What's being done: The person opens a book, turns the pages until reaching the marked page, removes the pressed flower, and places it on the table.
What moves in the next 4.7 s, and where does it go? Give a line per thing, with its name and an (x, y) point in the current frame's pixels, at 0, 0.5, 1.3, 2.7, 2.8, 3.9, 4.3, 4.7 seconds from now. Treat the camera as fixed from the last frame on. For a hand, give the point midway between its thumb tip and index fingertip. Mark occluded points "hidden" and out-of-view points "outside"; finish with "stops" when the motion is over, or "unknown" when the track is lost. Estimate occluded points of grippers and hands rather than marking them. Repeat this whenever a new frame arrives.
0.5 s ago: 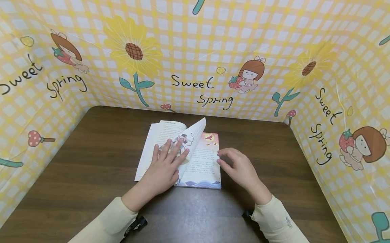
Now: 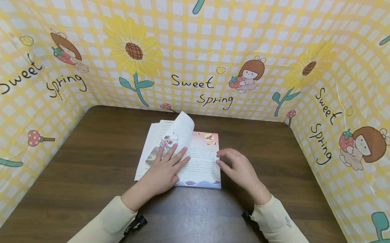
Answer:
right hand: (210, 159) (208, 162) (205, 166) unknown

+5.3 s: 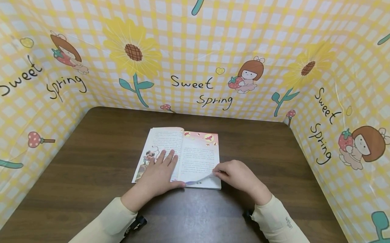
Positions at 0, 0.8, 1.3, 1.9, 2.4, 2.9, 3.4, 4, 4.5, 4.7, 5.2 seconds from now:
left hand: (175, 169) (175, 169) (175, 167) (175, 164) (174, 156) (176, 160) (177, 164) stops
right hand: (207, 173) (207, 167) (209, 163) (211, 160) (211, 160) (210, 161) (210, 162) (210, 163) (207, 167) (205, 170) (204, 172)

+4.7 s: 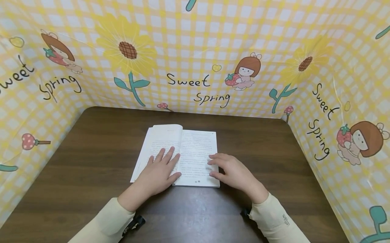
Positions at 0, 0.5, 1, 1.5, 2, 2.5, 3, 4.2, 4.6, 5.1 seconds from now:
right hand: (203, 168) (202, 171) (201, 175) (200, 176) (201, 177) (202, 176) (205, 179) (205, 172) (204, 169) (206, 165)

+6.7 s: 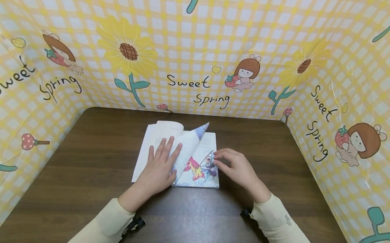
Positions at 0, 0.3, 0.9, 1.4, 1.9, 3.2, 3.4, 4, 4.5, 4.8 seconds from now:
left hand: (172, 157) (174, 160) (175, 166) (172, 167) stops
right hand: (207, 161) (207, 161) (206, 162) (206, 162) (205, 164) (200, 175) (199, 176) unknown

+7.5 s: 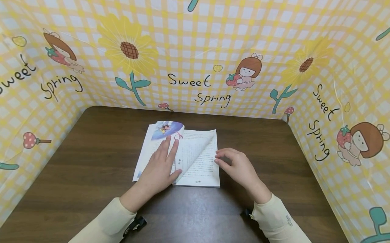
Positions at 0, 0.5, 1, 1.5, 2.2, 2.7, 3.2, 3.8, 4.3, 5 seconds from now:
left hand: (173, 155) (176, 159) (176, 163) stops
right hand: (208, 159) (208, 160) (207, 161) (205, 164) (202, 168) (200, 172) (198, 176) (198, 176) (199, 176) (205, 178)

